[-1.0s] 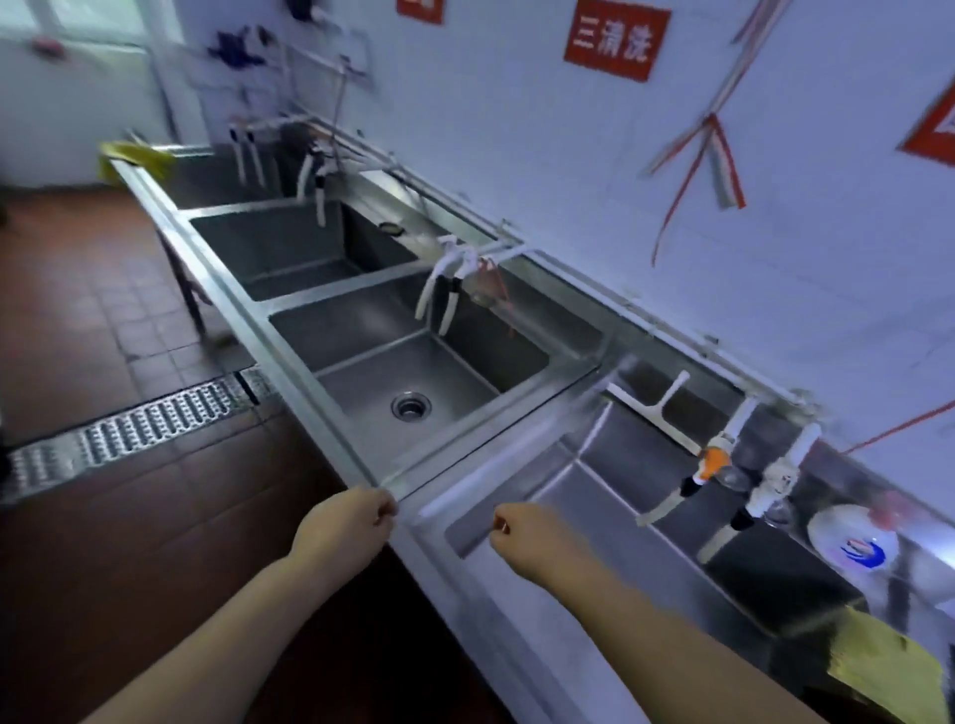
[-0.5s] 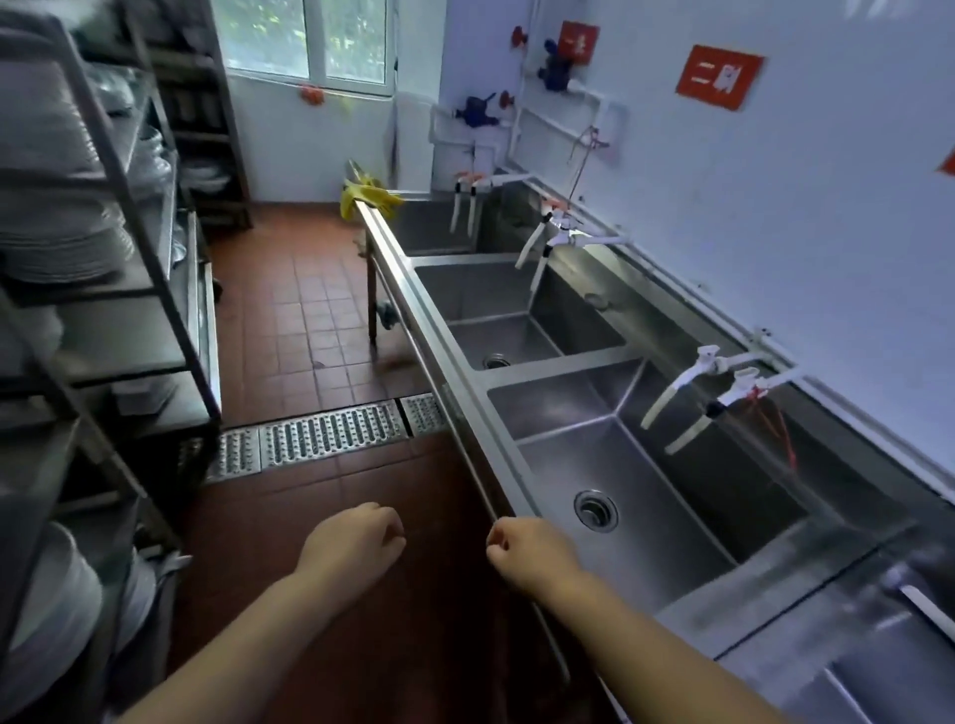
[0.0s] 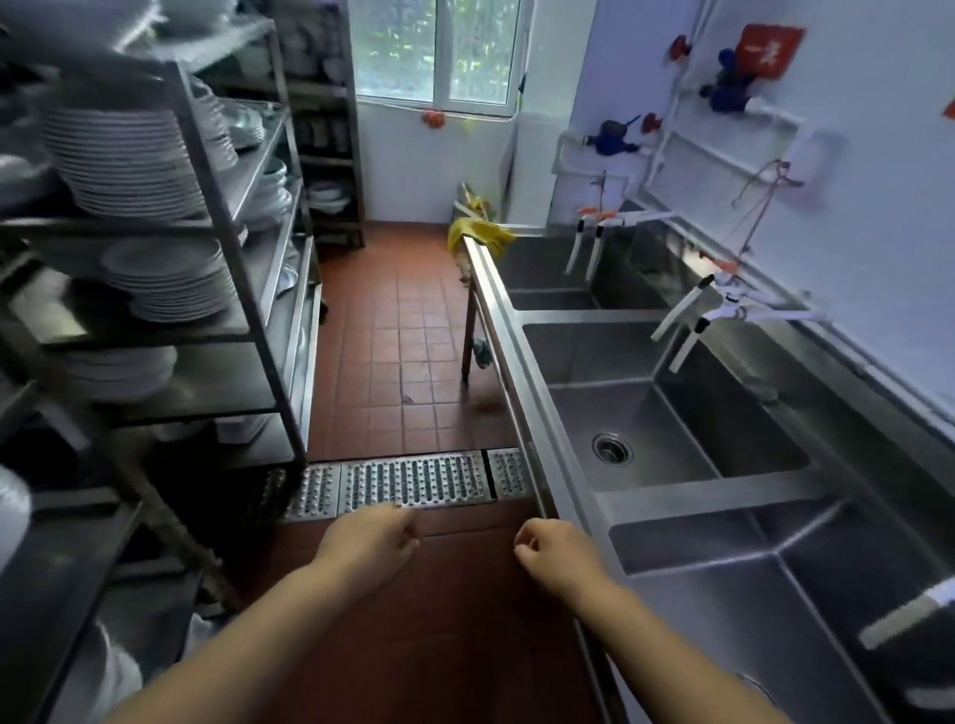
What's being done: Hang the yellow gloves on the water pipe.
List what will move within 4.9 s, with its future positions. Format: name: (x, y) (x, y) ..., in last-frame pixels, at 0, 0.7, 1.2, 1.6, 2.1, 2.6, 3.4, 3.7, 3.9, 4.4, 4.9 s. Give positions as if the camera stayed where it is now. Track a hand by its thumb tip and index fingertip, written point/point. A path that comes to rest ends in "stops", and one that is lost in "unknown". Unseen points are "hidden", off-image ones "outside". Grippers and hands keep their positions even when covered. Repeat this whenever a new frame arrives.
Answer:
pair of yellow rubber gloves: (477, 234) (477, 234) (477, 234) (477, 234) (477, 234) (477, 236) (500, 228) (506, 253) (502, 281) (498, 376) (619, 535)
left hand: (421, 532)/(417, 526) (402, 319)/(401, 323) (408, 254)/(411, 257) (437, 220)/(437, 224) (464, 205)/(466, 208) (479, 220)/(480, 220) (511, 211)/(517, 211) (514, 233)/(522, 234) (512, 262)/(521, 261) (509, 354)/(517, 350) (639, 517)/(655, 505)
right hand: (517, 540)/(512, 543) (463, 329)/(462, 336) (458, 275)/(456, 282) (480, 244)/(478, 250) (501, 226)/(498, 231) (499, 229)/(496, 233) (509, 243)/(510, 248) (507, 264)/(506, 270) (495, 300)/(492, 305) (472, 408)/(472, 412) (584, 595)/(584, 596)

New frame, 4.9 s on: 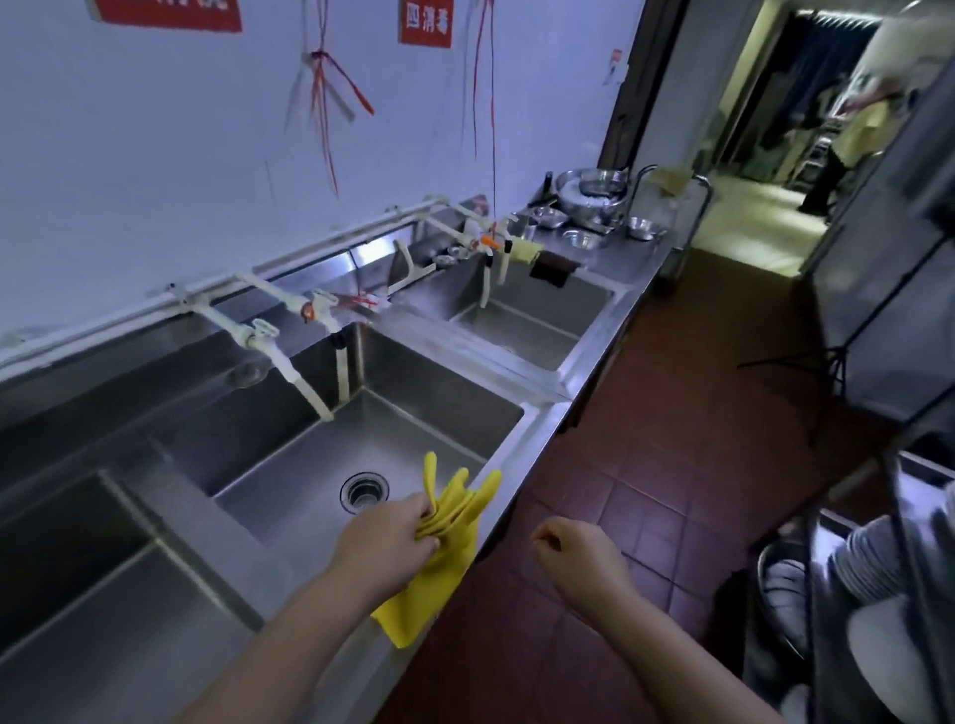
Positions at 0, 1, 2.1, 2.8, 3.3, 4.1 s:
pair of yellow rubber gloves: (437, 560) (601, 356) (534, 253) (503, 185) (499, 195) (481, 208)
left hand: (439, 534)/(426, 522) (606, 327)/(601, 321) (533, 233)/(530, 226) (470, 162)/(470, 164) (483, 175)/(489, 170) (472, 188)/(463, 177)
right hand: (541, 536)/(530, 543) (649, 328)/(641, 328) (544, 223)/(545, 220) (515, 165)/(522, 161) (513, 178)/(518, 176) (495, 195)/(488, 187)

